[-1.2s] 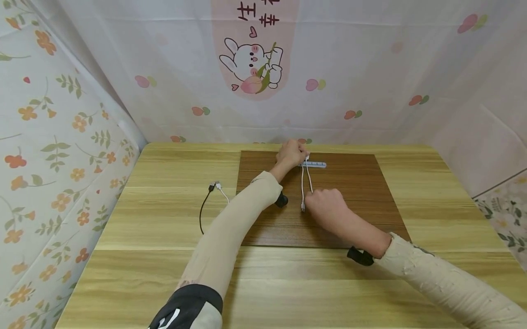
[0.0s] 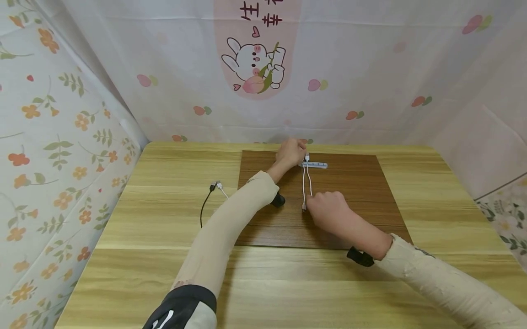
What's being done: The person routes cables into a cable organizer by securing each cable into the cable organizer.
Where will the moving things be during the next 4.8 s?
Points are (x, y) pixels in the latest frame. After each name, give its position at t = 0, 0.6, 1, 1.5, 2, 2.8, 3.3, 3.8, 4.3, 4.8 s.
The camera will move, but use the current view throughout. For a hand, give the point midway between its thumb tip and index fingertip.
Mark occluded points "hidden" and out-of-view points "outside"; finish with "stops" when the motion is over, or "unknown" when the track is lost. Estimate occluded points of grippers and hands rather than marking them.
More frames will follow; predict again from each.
left hand: (308, 148) (296, 148) (290, 153) (271, 157) (252, 160) (216, 170) (211, 180) (213, 183) (213, 188) (211, 187)
right hand: (317, 208) (307, 200) (303, 204) (294, 205) (286, 207) (258, 216) (239, 224) (227, 230) (223, 232) (214, 239)

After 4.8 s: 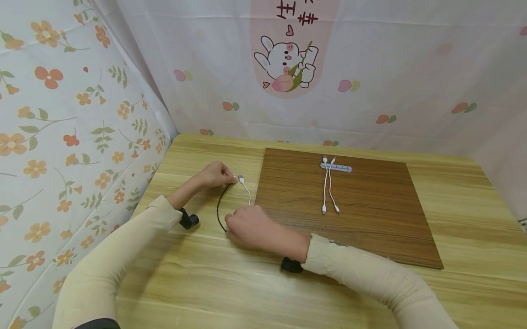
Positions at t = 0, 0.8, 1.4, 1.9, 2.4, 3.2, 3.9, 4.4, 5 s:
black cable: (217, 207) (223, 207) (229, 207) (241, 202) (256, 199) (282, 194) (303, 190) (317, 186) (330, 183)
left hand: (234, 181) (235, 177) (232, 175) (236, 169) (246, 168) (272, 161) (290, 157) (305, 154) (323, 152)
right hand: (235, 231) (233, 235) (235, 233) (244, 227) (258, 224) (282, 220) (304, 213) (318, 211) (333, 208)

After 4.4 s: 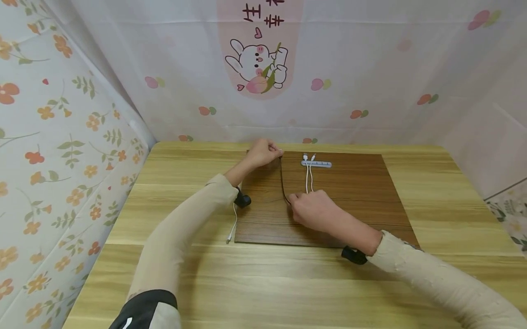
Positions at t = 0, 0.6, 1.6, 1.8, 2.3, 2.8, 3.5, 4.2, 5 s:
black cable: (282, 186) (296, 182) (315, 179) (317, 179) (319, 181) (320, 183) (318, 183) stops
left hand: (284, 153) (301, 150) (314, 147) (316, 150) (318, 152) (320, 155) (323, 155) (321, 151) (289, 157)
right hand: (299, 209) (314, 204) (329, 201) (330, 203) (332, 205) (332, 209) (330, 211) (326, 208) (315, 207)

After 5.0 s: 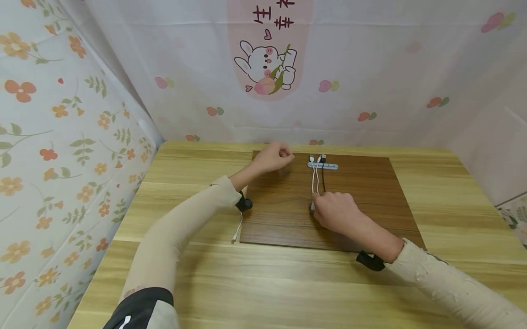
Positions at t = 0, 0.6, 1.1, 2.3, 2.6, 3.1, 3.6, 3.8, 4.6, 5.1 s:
white cable: (241, 214) (241, 214) (241, 214) (238, 207) (239, 207) (236, 208) (235, 208) (233, 209) stops
left hand: (296, 158) (264, 164) (246, 168) (231, 184) stops
right hand: (322, 208) (313, 208) (293, 208) (237, 234) (236, 236) (233, 238) (231, 241) (232, 239) (236, 240) (237, 238)

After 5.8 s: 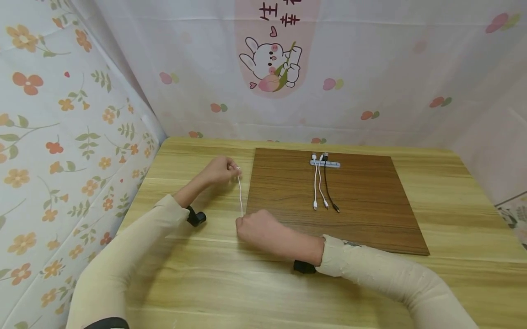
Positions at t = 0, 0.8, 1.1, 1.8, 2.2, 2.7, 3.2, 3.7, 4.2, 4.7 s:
white cable: (240, 197) (263, 191) (273, 189) (290, 184) (297, 183) (303, 181) (307, 179) (315, 179) (322, 179) (332, 179)
left hand: (241, 174) (262, 167) (272, 164) (290, 160) (296, 157) (302, 157) (308, 154) (314, 155) (319, 153) (328, 151)
right hand: (251, 228) (277, 222) (286, 219) (303, 212) (310, 211) (316, 211) (321, 211) (330, 211) (340, 209) (348, 208)

